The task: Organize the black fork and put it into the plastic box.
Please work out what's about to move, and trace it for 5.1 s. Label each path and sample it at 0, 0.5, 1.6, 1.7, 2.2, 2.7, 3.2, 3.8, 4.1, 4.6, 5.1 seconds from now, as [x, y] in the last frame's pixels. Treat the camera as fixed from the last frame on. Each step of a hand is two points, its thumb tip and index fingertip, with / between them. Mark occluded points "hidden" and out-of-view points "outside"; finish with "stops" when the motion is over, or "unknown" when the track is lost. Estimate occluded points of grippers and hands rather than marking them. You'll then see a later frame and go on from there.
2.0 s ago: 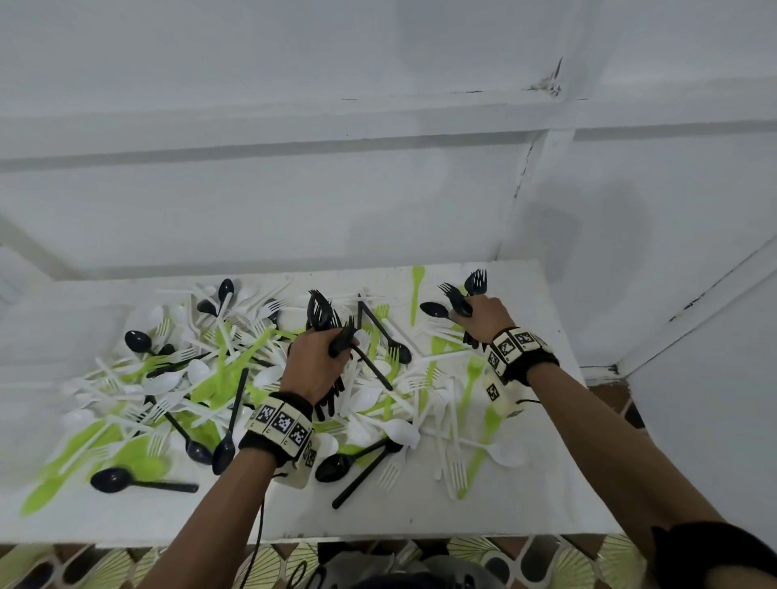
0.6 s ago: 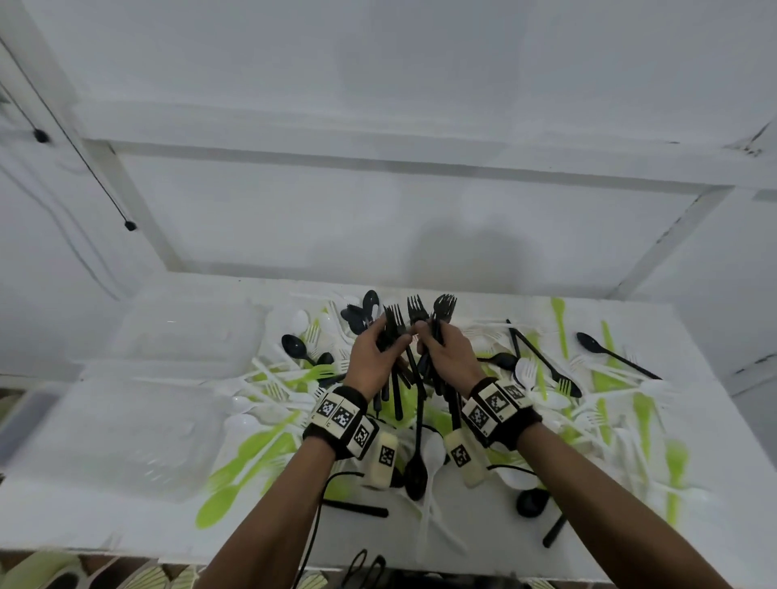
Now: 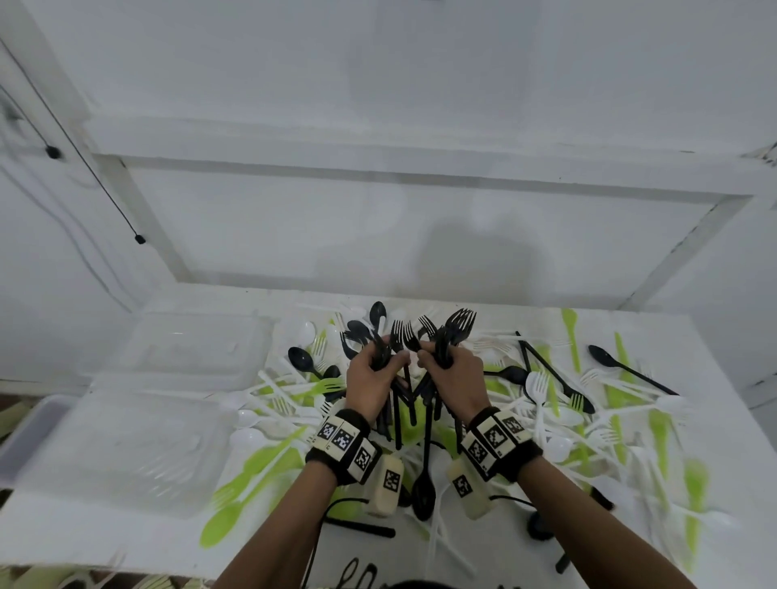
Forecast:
bunch of black plastic forks: [410, 358] [428, 360] [432, 363] [420, 362] [421, 362] [415, 365] [417, 362] [431, 361] [427, 363] stops
left hand: [403, 352]/[396, 340] [427, 338]/[426, 337] [414, 338]/[414, 343] [408, 334]/[408, 339] [413, 334]/[413, 337] [423, 348]/[421, 343] [414, 345]/[410, 330] [441, 363]/[440, 339] [439, 371]/[434, 358] [417, 355]/[417, 359] [432, 352]/[431, 347]
right hand: [423, 350]/[420, 348] [430, 355]/[426, 352] [446, 359]/[440, 347] [450, 360]/[444, 348] [426, 363]/[431, 364] [424, 373]/[434, 387] [438, 378]/[433, 371] [444, 359]/[437, 330] [436, 351]/[430, 330] [440, 344]/[449, 335] [433, 349]/[436, 363]

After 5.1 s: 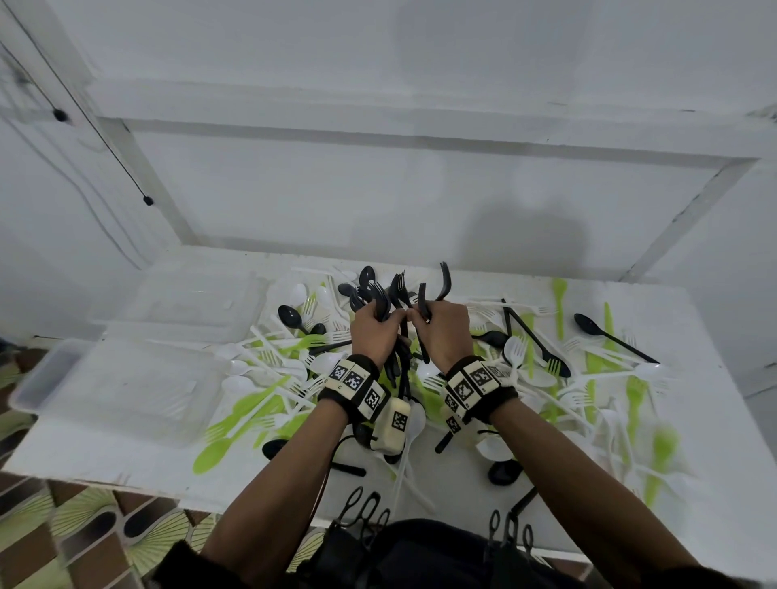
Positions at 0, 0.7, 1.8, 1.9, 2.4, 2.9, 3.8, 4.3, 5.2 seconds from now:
bunch of black plastic forks: [399, 319] [394, 322] [394, 326] [394, 326] [395, 332] [395, 330] [401, 336] [411, 331] [395, 327]
left hand: [407, 310]/[405, 305] [403, 319]/[399, 315] [394, 319]/[393, 318] [396, 321]/[396, 320] [400, 320]/[395, 326] [402, 324]/[400, 326] [408, 333]/[405, 329] [423, 336]/[421, 318] [404, 315]/[400, 320]
right hand: [410, 308]/[413, 322] [415, 310]/[408, 291] [433, 292]/[430, 300] [420, 300]/[419, 306] [405, 315]/[404, 326] [421, 309]/[427, 314] [433, 305]/[431, 293] [430, 310]/[425, 298] [420, 307]/[429, 303]

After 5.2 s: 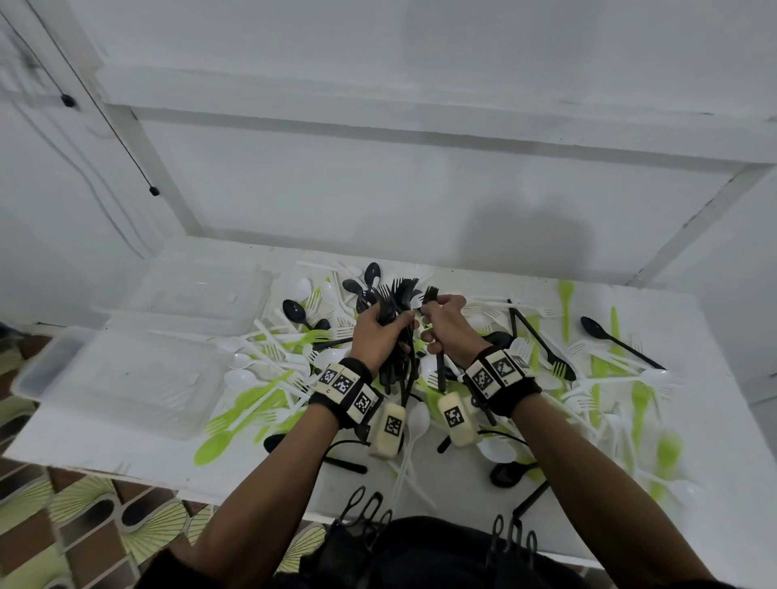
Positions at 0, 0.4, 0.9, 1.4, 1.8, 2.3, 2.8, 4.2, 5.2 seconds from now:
bunch of black plastic forks: [401, 324] [400, 328] [406, 334] [404, 329] [408, 329] [416, 322] [445, 320] [418, 334] [418, 325]
left hand: [410, 313]/[406, 317] [412, 315]/[408, 315] [419, 329]/[412, 329] [425, 326]/[416, 316] [423, 324]/[418, 314] [423, 323]/[422, 335] [373, 284]/[383, 305] [402, 312]/[407, 317] [409, 331]/[410, 338]
right hand: [426, 305]/[435, 301] [419, 306]/[415, 313] [422, 311]/[417, 310] [419, 305]/[418, 309] [414, 302]/[409, 302] [415, 295]/[438, 296] [434, 293]/[443, 288] [407, 305]/[400, 311] [399, 300]/[408, 298]

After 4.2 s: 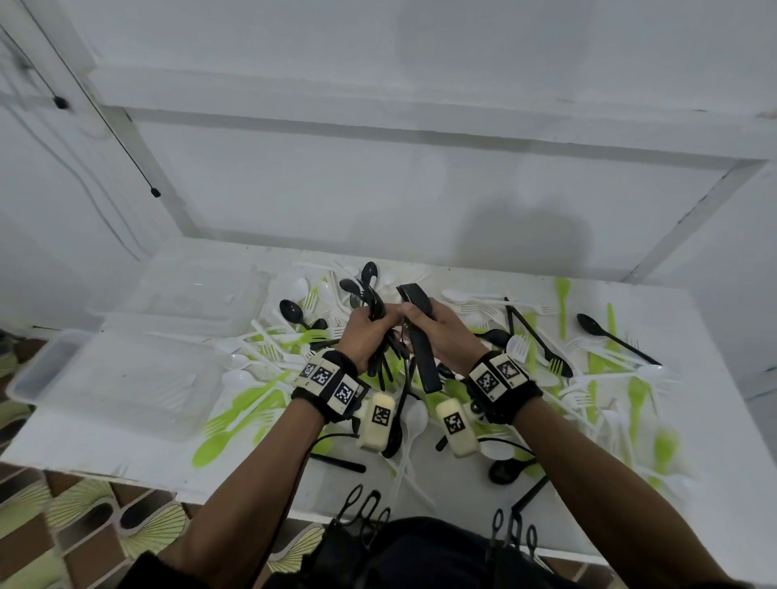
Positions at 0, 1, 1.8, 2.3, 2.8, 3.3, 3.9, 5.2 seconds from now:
bunch of black plastic forks: [415, 333] [415, 324] [435, 317] [419, 325] [420, 327] [420, 332] [417, 329] [433, 317]
left hand: [399, 311]/[405, 316] [406, 330]/[407, 337] [407, 320]/[403, 336] [408, 319]/[404, 328] [411, 314]/[406, 346] [411, 323]/[402, 352] [413, 326]/[397, 351] [403, 345]/[413, 348]
right hand: [404, 304]/[397, 310] [396, 299]/[405, 297] [424, 282]/[424, 292] [419, 291]/[414, 295] [419, 295]/[411, 300] [420, 295]/[413, 302] [419, 288]/[412, 298] [413, 307]/[434, 275]

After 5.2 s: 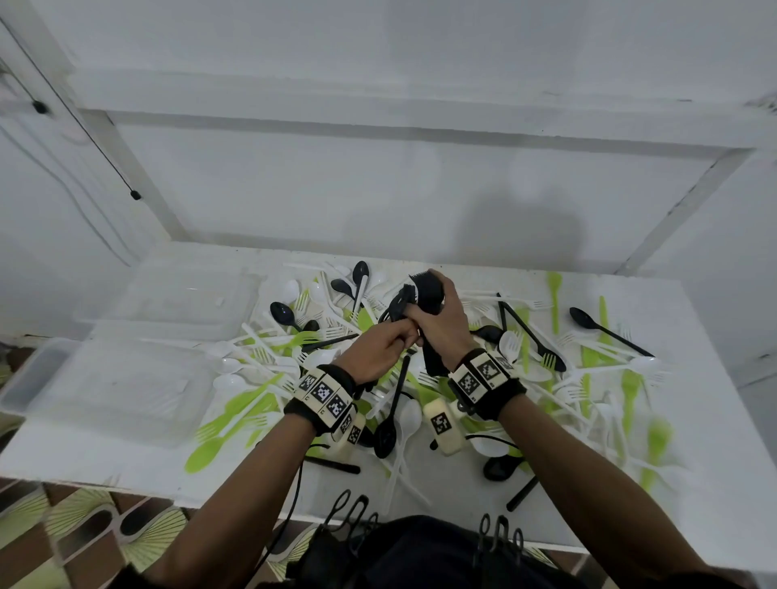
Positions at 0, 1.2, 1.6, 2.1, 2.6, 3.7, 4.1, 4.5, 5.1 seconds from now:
bunch of black plastic forks: [424, 316] [427, 316] [430, 307] [432, 314] [416, 325] [430, 311] [415, 327] [412, 323] [407, 334]
left hand: [395, 345]/[404, 348] [387, 319]/[390, 313] [391, 316]/[402, 299] [387, 329]/[405, 319] [388, 344]/[388, 321] [383, 318]/[393, 300] [394, 334]/[401, 311] [384, 328]/[381, 283] [389, 343]/[409, 301]
right hand: [403, 306]/[424, 273] [403, 299]/[424, 275] [408, 279]/[439, 258] [413, 292]/[440, 272] [402, 305]/[408, 292] [416, 285]/[438, 263] [404, 298]/[430, 281] [397, 307]/[412, 278] [387, 310]/[401, 290]

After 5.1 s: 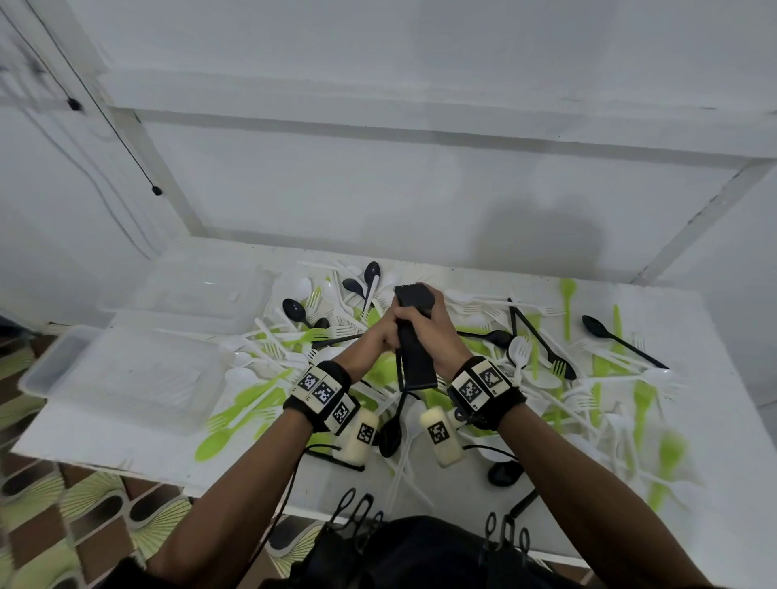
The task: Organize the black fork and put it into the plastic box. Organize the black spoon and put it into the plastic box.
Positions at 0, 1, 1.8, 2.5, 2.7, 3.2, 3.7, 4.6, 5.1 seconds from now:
bunch of black plastic forks: [415, 334] [314, 310] [159, 277] [145, 302] [156, 305] stops
black plastic spoon: [301, 317] hidden hidden hidden hidden hidden hidden [288, 295] [323, 299]
black plastic spoon: [316, 454] [316, 454] [316, 454] [316, 454] [316, 454] [316, 454] [316, 454] [316, 454] [307, 423]
left hand: [398, 343]/[419, 302] [301, 306]/[305, 291] [126, 303]/[95, 282] [129, 311]/[103, 288] [129, 311]/[96, 284] [130, 304]/[105, 273] [220, 313]/[217, 290] [281, 446]/[274, 434] [271, 416]/[261, 411]
right hand: [397, 310]/[412, 291] [320, 327]/[328, 312] [163, 295]/[192, 274] [164, 298]/[169, 303] [176, 295]/[167, 284] [190, 288]/[177, 290] [278, 292]/[274, 293] [298, 297]/[306, 300] [333, 298]/[337, 296]

